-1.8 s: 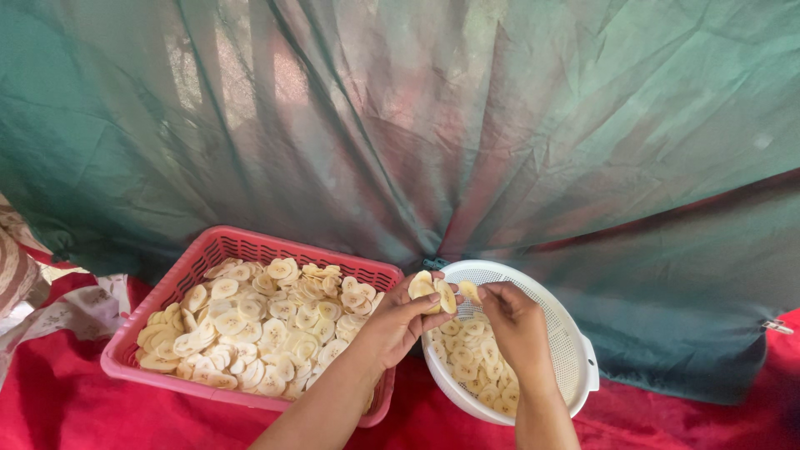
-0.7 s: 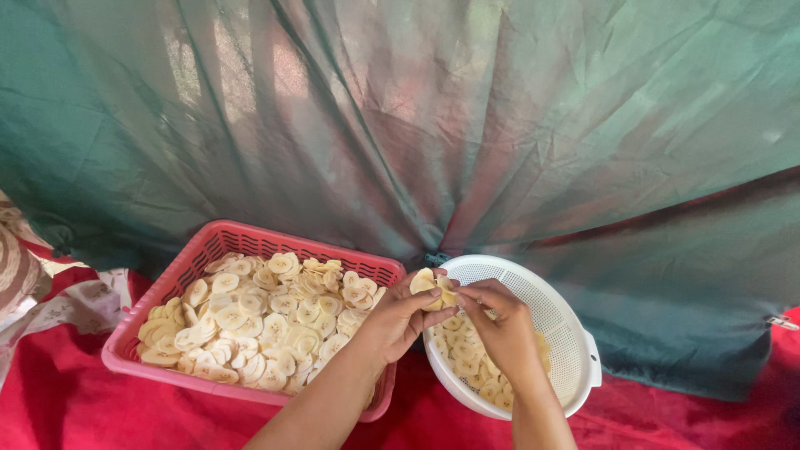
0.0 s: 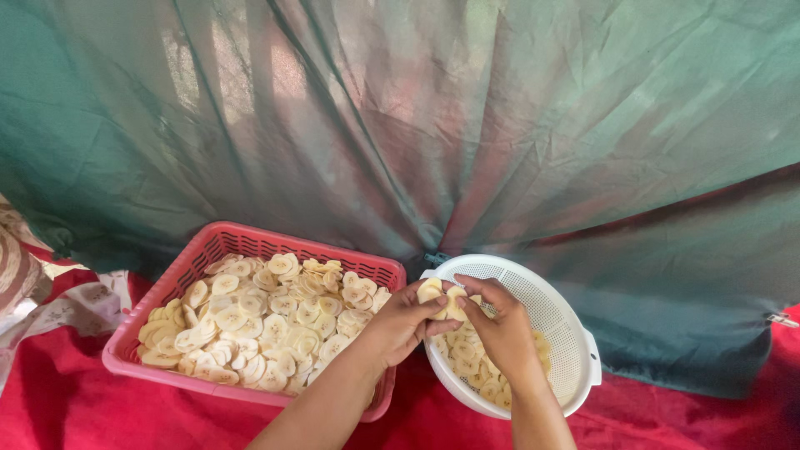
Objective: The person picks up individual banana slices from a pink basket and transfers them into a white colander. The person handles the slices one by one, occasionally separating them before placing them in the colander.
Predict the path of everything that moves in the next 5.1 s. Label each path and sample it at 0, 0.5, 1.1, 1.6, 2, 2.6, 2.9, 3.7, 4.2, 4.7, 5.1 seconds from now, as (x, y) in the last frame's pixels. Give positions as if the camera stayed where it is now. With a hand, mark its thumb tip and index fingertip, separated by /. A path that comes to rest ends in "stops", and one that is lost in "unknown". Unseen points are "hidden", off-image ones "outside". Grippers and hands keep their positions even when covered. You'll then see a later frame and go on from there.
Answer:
banana slice: hidden hidden hidden (461, 288) (485, 278) hidden hidden hidden hidden hidden hidden
left hand: (444, 296)/(453, 288) (425, 286)/(445, 277) (431, 290)/(452, 280) (442, 292)/(456, 283) (445, 301)/(453, 283) (426, 283)/(442, 277) (428, 284)/(442, 271) (433, 280)/(457, 278) (440, 300)/(457, 284) (452, 308)/(447, 267) (380, 264)/(389, 240)
right hand: (458, 301)/(456, 276) (449, 325)/(444, 302) (455, 310)/(447, 296) (473, 290)/(470, 280) (501, 278)/(499, 269) (501, 277)/(502, 265) (449, 319)/(440, 298) (447, 306)/(444, 289) (461, 298)/(457, 283) (466, 298)/(465, 276) (503, 277)/(501, 266)

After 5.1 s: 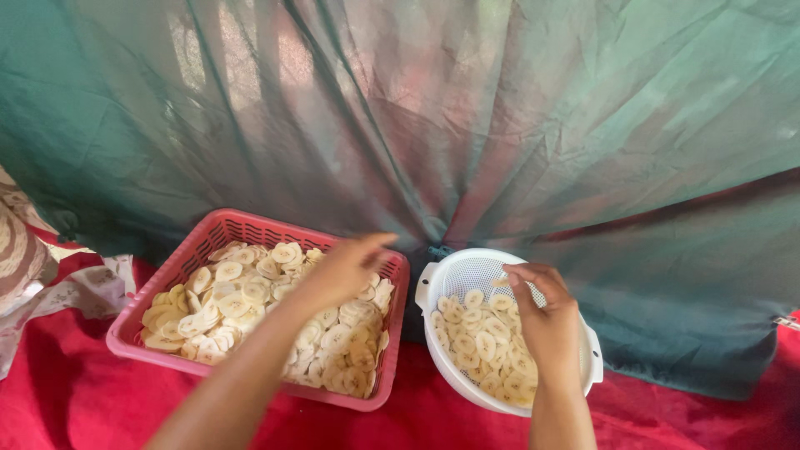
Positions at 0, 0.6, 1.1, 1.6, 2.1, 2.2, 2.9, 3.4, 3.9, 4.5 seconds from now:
stack of banana slices: hidden (330, 265) (336, 260) (335, 243) (435, 281) (435, 281) (439, 289) (444, 291) (435, 280) (435, 277)
left hand: (386, 261)/(396, 238) (292, 287)/(334, 284) (324, 283)/(339, 283) (338, 246)/(345, 240) (428, 277)/(441, 273) (427, 278)/(441, 275) (430, 283)/(447, 281) (432, 284)/(451, 280) (445, 294)/(444, 274) (438, 289)/(440, 271)
right hand: (510, 276)/(508, 266) (513, 279)/(511, 268) (507, 280)/(504, 268) (502, 281)/(500, 269) (448, 303)/(446, 286) (451, 302)/(449, 286) (454, 304)/(458, 284) (470, 288)/(466, 277) (461, 294)/(459, 281) (473, 290)/(468, 275)

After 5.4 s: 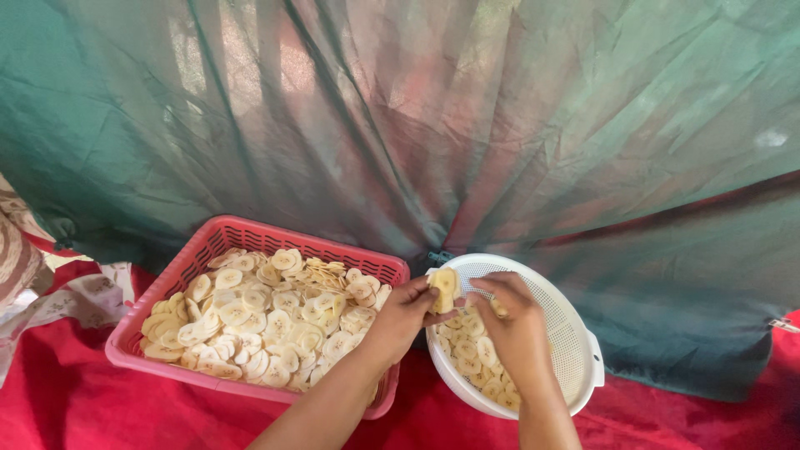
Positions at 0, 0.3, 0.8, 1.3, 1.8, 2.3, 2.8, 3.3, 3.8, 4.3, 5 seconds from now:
stack of banana slices: (442, 289) (446, 298) (450, 301) (450, 306) (452, 321) (459, 306) (452, 306) (451, 291) (456, 303) stops
left hand: (436, 290)/(454, 282) (442, 296)/(457, 291) (444, 294)/(458, 293) (448, 292)/(461, 298) (451, 299)/(468, 306) (448, 316)/(463, 298) (447, 317)/(461, 295) (444, 298)/(452, 286) (445, 312)/(459, 301) (449, 306)/(456, 293) (447, 302)/(454, 298)
right hand: (472, 299)/(475, 280) (455, 304)/(456, 281) (493, 287)/(490, 269) (487, 290)/(483, 281) (463, 304)/(461, 295) (504, 286)/(508, 278) (455, 308)/(459, 293) (527, 280)/(539, 270) (463, 299)/(460, 287) (468, 303)/(472, 297) (485, 294)/(489, 278)

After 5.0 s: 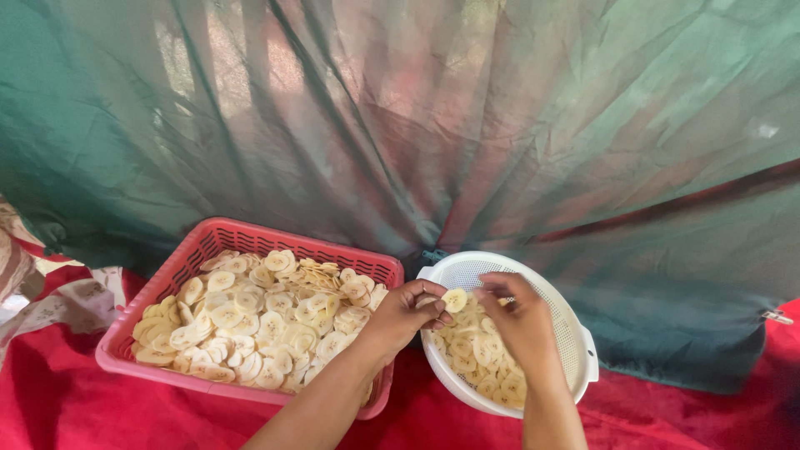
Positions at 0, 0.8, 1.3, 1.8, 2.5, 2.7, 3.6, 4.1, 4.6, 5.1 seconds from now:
stack of banana slices: (454, 300) (437, 307) (440, 309) (448, 306) (447, 303) hidden hidden hidden hidden hidden
small stack of banana slices: hidden hidden hidden hidden hidden hidden hidden (382, 252) (465, 282) (448, 282)
left hand: (441, 302)/(448, 298) (429, 300)/(446, 280) (434, 300)/(444, 276) (441, 303)/(443, 285) (444, 306)/(443, 284) (402, 272)/(409, 258) (248, 303)/(265, 289) (377, 261)/(389, 235) (454, 304)/(467, 267) (438, 291)/(452, 266)
right hand: (478, 294)/(482, 278) (442, 313)/(444, 298) (443, 315)/(446, 305) (457, 313)/(462, 304) (455, 312)/(451, 297) (480, 293)/(478, 288) (509, 288)/(512, 280) (463, 297)/(460, 282) (467, 289)/(469, 277) (494, 282)/(491, 271)

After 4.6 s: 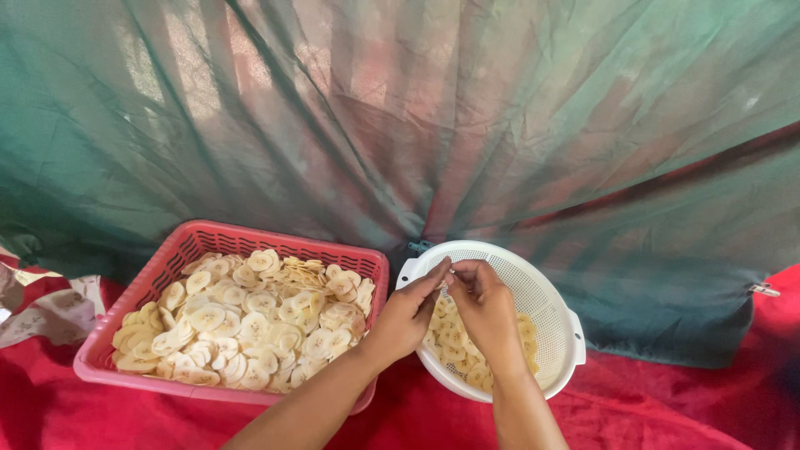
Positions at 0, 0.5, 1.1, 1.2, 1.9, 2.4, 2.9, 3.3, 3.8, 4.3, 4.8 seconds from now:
small stack of banana slices: (448, 274) (431, 274) (445, 282) (445, 286) (441, 278) (441, 287) (426, 286) (433, 287) hidden hidden hidden
left hand: (437, 297)/(449, 259) (421, 284)/(434, 259) (440, 304)/(451, 264) (439, 305)/(450, 264) (434, 292)/(444, 265) (442, 301)/(447, 270) (423, 285)/(433, 273) (429, 295)/(436, 265) (400, 305)/(403, 279) (327, 317)/(298, 297) (310, 335)/(318, 308)
right hand: (449, 281)/(452, 269) (475, 272)/(472, 262) (441, 287)/(452, 274) (444, 285)/(450, 273) (441, 290)/(449, 277) (444, 288)/(446, 277) (485, 277)/(482, 268) (489, 277)/(480, 266) (476, 281)/(480, 275) (478, 274)/(480, 265) (479, 276)/(478, 266)

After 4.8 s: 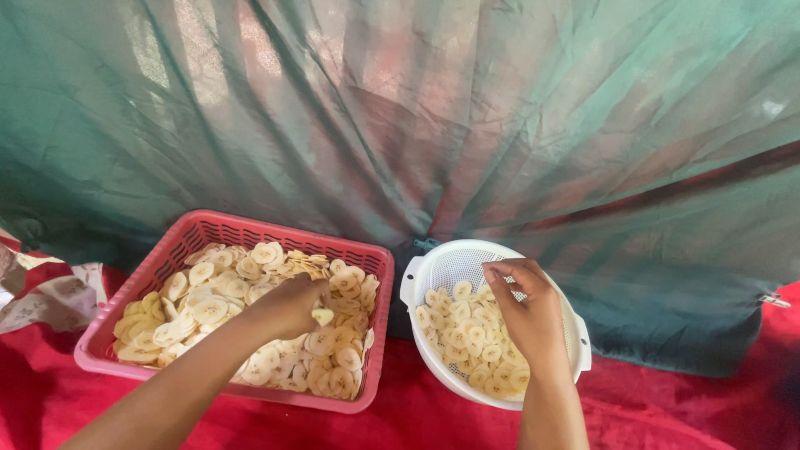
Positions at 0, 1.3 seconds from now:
stack of banana slices: (322, 315) (429, 253)
left hand: (315, 329)/(323, 303) (436, 259)/(435, 258)

